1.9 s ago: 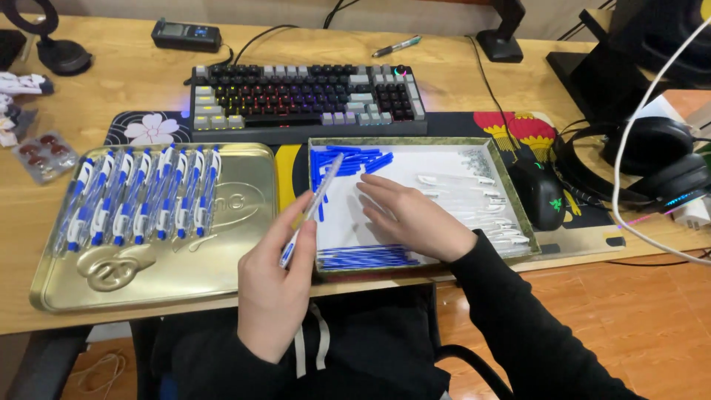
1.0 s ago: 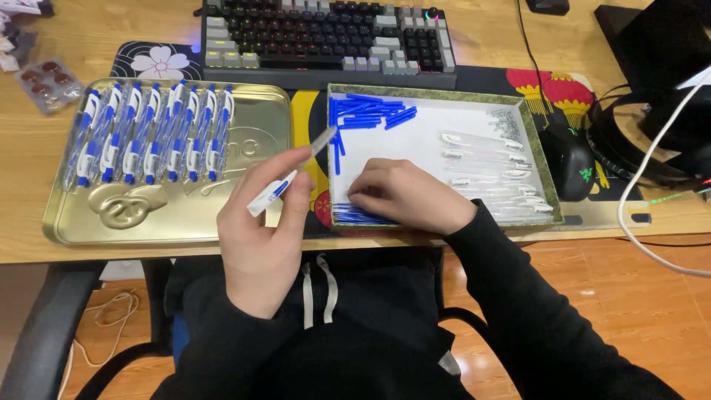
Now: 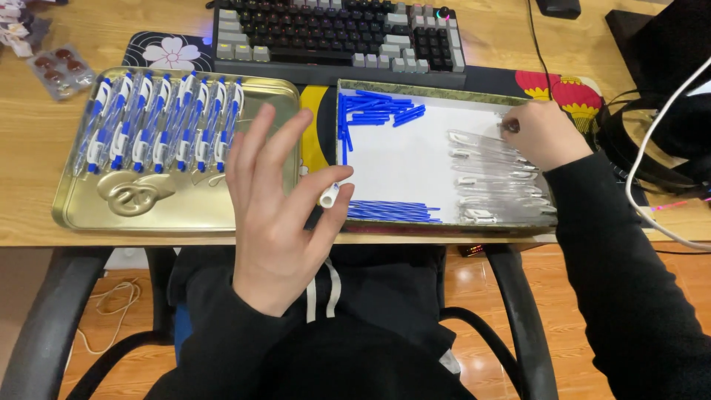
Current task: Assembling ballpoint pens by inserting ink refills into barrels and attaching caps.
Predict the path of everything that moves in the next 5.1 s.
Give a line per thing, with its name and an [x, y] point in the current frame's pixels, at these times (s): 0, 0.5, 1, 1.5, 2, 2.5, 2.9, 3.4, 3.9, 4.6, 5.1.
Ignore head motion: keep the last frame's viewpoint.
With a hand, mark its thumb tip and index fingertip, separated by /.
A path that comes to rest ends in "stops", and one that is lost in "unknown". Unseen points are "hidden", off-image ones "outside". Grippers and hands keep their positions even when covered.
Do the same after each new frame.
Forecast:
clear pen barrel with white clip: [331, 194] [312, 172] [212, 63] [161, 8] [242, 71] [395, 191] [376, 193] [359, 203] [354, 203] stops
small metal spring: hidden hidden hidden hidden hidden [458, 133] [394, 184] [385, 188] hidden hidden hidden
left hand: [346, 182]/[347, 177] [331, 164]/[326, 155] outside [161, 26]/[150, 27] outside [400, 223]/[407, 175] [376, 199]/[390, 193] [378, 208]/[377, 191] [371, 206]/[373, 191] [370, 206]/[375, 193] [371, 207]/[377, 196]
right hand: [507, 131]/[506, 133] [516, 129]/[505, 136] [512, 132]/[504, 132] [519, 117]/[504, 113] [514, 89]/[505, 80] [468, 122]/[472, 109] [405, 179]/[401, 169] [393, 191]/[386, 177] [398, 174]/[400, 164] [384, 210]/[389, 212] [390, 208]/[397, 213]

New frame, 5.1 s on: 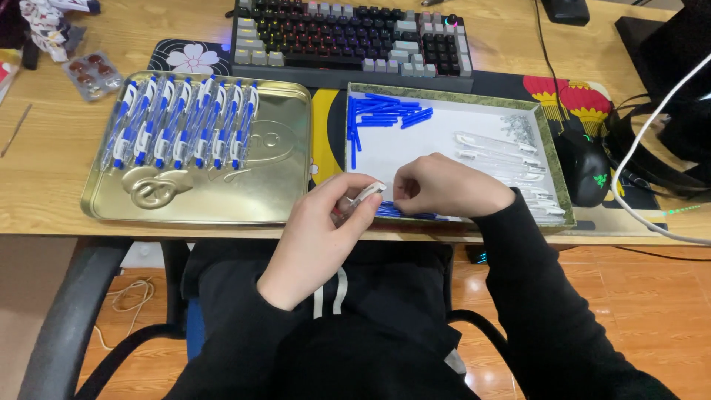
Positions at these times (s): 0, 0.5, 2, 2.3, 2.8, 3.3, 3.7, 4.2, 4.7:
clear pen barrel with white clip: [360, 199] [341, 188] [344, 207] [342, 204] [345, 204] [345, 205] [341, 202] stops
thin blue ink refill: hidden [405, 173] [360, 200] hidden hidden hidden hidden hidden hidden
left hand: [378, 198]/[384, 190] [364, 188]/[367, 168] [379, 205]/[375, 192] [373, 199]/[371, 192] [375, 202]/[374, 196] [373, 202]/[372, 195] [368, 198]/[367, 193] stops
right hand: [397, 204]/[403, 209] [414, 173]/[409, 175] [386, 194]/[368, 176] [421, 161]/[407, 166] [444, 199]/[441, 199] [435, 212]/[434, 215] [475, 146]/[477, 149] [402, 148]/[395, 126] [392, 126]/[397, 132]

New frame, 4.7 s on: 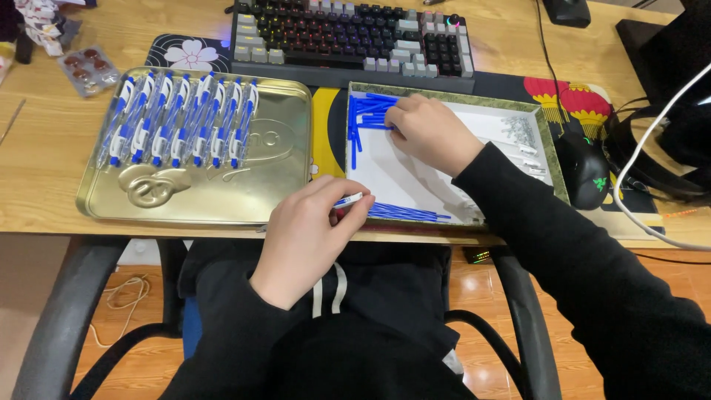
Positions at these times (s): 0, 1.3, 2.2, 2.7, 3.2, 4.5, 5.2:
clear pen barrel with white clip: [339, 204] [328, 192] [335, 195] [330, 189] [331, 192] [338, 194] [356, 175]
blue plastic pen plunger: hidden [367, 167] [383, 154] [382, 166] [376, 165] [365, 180] [390, 159]
left hand: [368, 202]/[366, 196] [356, 185]/[358, 174] [361, 186]/[365, 173] [351, 180]/[356, 164] [354, 185]/[360, 176] [361, 188]/[357, 156] [356, 185]/[359, 170]
right hand: [393, 125]/[398, 131] [380, 173]/[372, 165] [369, 167]/[372, 157] [367, 176]/[366, 164] [384, 164]/[371, 151] [376, 183]/[354, 178] [398, 144]/[366, 161]

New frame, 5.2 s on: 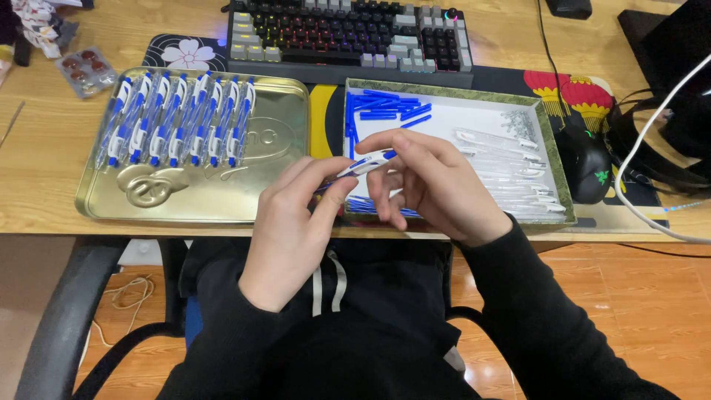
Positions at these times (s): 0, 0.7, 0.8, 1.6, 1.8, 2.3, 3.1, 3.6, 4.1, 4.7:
clear pen barrel with white clip: [350, 172] [369, 175] [367, 177] [381, 180] [385, 180] [385, 182] [185, 86] [189, 108] [176, 105] [179, 100]
blue plastic pen plunger: [384, 156] [397, 161] [395, 164] [401, 171] [408, 165] [406, 173] [194, 58] [203, 95] [190, 87] hidden
left hand: [350, 182]/[354, 168] [354, 184]/[363, 177] [355, 186]/[365, 173] [369, 190]/[379, 172] [372, 189]/[376, 174] [371, 190]/[383, 172] [176, 103]/[178, 91] [177, 120]/[178, 129] [166, 114]/[167, 121] [176, 107]/[164, 91]
right hand: [392, 140]/[360, 158] [397, 137]/[359, 173] [395, 143]/[363, 172] [404, 145]/[376, 178] [408, 133]/[373, 177] [414, 152]/[379, 177] [432, 107]/[397, 130] [415, 126]/[397, 142] stops

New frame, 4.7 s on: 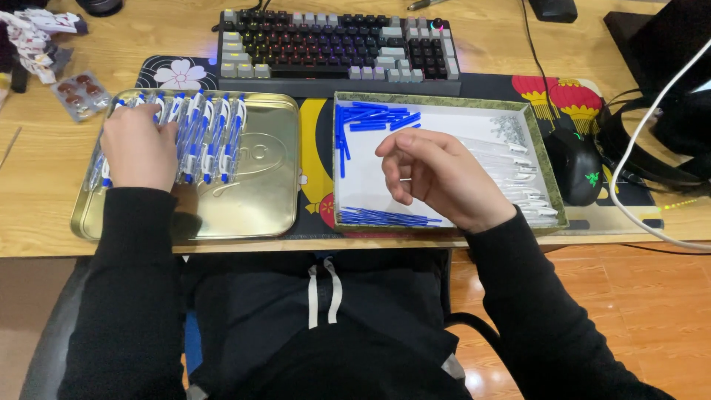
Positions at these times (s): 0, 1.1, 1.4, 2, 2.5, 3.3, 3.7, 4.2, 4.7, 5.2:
clear pen barrel with white clip: [171, 118] [163, 138] stops
clear pen barrel with white clip: [475, 147] [475, 147] [475, 147] [468, 143] [414, 129] [303, 167] [303, 166] [308, 170] [315, 175] [315, 178]
left hand: [169, 125]/[157, 109] [235, 145]/[235, 127] [231, 164]/[235, 143] [243, 163]/[255, 148] [315, 180]/[327, 163] [310, 180]/[315, 159] [309, 182]/[313, 159] [315, 187]/[319, 164] [323, 189]/[327, 170] [323, 190]/[328, 172]
right hand: [396, 141]/[378, 157] [461, 166]/[461, 153] [461, 170]/[459, 154] [466, 163]/[463, 154] [427, 138]/[414, 106] [365, 214]/[359, 204] [354, 199]/[352, 194] [349, 189]/[338, 168] [362, 182]/[354, 162] [358, 216]/[356, 212]

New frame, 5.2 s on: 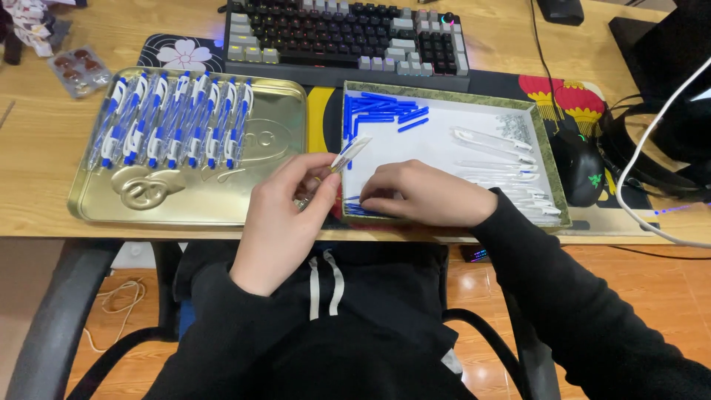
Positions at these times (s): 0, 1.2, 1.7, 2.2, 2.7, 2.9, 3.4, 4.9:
clear pen barrel with white clip: [337, 166] [335, 168] [336, 169] [337, 168] [357, 182] [370, 189] [359, 185] [362, 186]
small metal spring: hidden hidden hidden hidden hidden [463, 125] [502, 105] [402, 167]
left hand: [335, 180]/[339, 162] [336, 183]/[338, 162] [337, 182]/[340, 163] [336, 184]/[340, 163] [347, 194]/[357, 176] [357, 200]/[372, 183] [349, 197]/[359, 177] [350, 199]/[361, 179]
right hand: [365, 209]/[362, 204] [483, 117]/[480, 122] [499, 122]/[494, 120] [499, 125]/[497, 125] [515, 104]/[517, 99] [468, 123]/[464, 120] [506, 109]/[499, 103] [404, 171]/[402, 176]

